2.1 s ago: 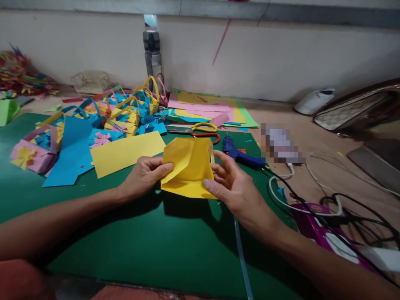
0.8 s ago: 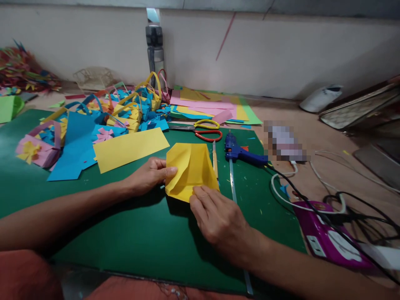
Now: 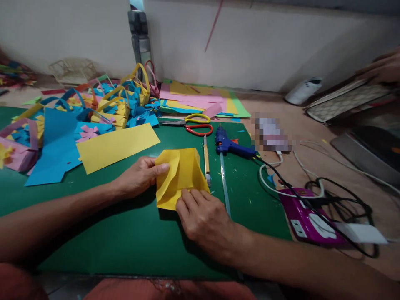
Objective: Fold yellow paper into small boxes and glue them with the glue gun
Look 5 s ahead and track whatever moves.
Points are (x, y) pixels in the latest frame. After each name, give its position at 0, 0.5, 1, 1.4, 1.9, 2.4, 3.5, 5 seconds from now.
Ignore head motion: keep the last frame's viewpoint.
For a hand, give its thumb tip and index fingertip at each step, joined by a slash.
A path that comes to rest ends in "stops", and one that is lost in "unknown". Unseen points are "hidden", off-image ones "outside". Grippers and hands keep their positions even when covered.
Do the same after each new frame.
folded yellow paper box: (181, 177) (181, 177) (181, 175) (180, 175) (180, 174) (179, 170) (185, 166) (188, 162)
left hand: (172, 167)/(178, 170) (173, 168)/(179, 171) (172, 167)/(178, 169) (172, 167)/(178, 171) (171, 164)/(177, 166) (169, 159)/(177, 158) (170, 162)/(172, 169) (174, 174)/(166, 187)
right hand: (186, 207)/(182, 207) (186, 207)/(182, 209) (184, 203)/(181, 205) (183, 203)/(180, 204) (182, 205)/(175, 198) (183, 202)/(177, 193) (190, 198)/(185, 194) (181, 195)/(184, 203)

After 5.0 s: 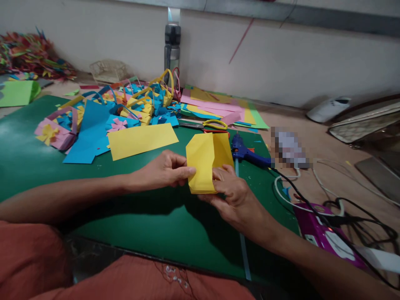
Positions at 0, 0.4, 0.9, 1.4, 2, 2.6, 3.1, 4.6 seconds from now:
folded yellow paper box: (209, 162) (208, 162) (212, 160) (212, 157) (200, 152) (195, 158) (199, 155) (222, 169)
left hand: (196, 170)/(186, 181) (197, 174)/(189, 183) (196, 177)/(187, 186) (195, 175)/(185, 185) (187, 161)/(181, 167) (172, 153)/(167, 160) (186, 154)/(188, 141) (209, 183)/(200, 186)
right hand: (199, 191)/(202, 199) (201, 190)/(202, 197) (202, 190)/(204, 197) (202, 185)/(203, 192) (197, 166)/(203, 169) (180, 159)/(188, 161) (196, 154)/(203, 157) (232, 172)/(231, 189)

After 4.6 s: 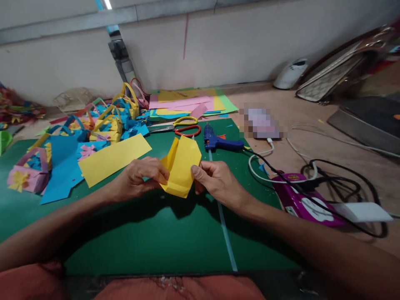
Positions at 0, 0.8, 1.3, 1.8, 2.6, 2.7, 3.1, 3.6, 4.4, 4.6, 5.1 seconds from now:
folded yellow paper box: (181, 167) (180, 165) (174, 162) (167, 168) (171, 177) (169, 175) (161, 158) (167, 170) (177, 161) (174, 163) (172, 164)
left hand: (169, 185)/(166, 188) (177, 202)/(175, 188) (177, 191)/(180, 190) (149, 157)/(164, 164) (151, 151)/(157, 153) (149, 149)/(156, 150) (132, 142)/(144, 139) (132, 145)/(149, 142) (143, 158)/(170, 149) (156, 175)/(171, 157) (159, 175)/(171, 154)
right hand: (187, 167)/(197, 183) (189, 164)/(196, 186) (188, 167)/(193, 183) (188, 178)/(192, 192) (189, 191)/(191, 201) (187, 192)/(191, 203) (182, 190)/(184, 208) (189, 175)/(187, 176) (193, 169)/(192, 172) (190, 172)/(190, 175) (189, 171)/(191, 177)

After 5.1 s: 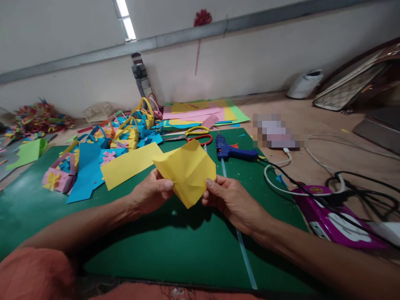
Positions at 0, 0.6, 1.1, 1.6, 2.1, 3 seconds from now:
folded yellow paper box: (186, 172) (182, 167) (182, 178) (181, 182) (176, 191) (175, 187)
left hand: (176, 181)/(185, 162) (174, 185)/(178, 195) (183, 197)/(178, 203) (189, 205)/(183, 210) (165, 181)/(166, 157) (161, 176)/(160, 183)
right hand: (203, 179)/(205, 185) (193, 210)/(195, 217) (203, 214)/(188, 206) (200, 213)/(194, 208) (204, 214)/(198, 216) (180, 220)/(172, 217)

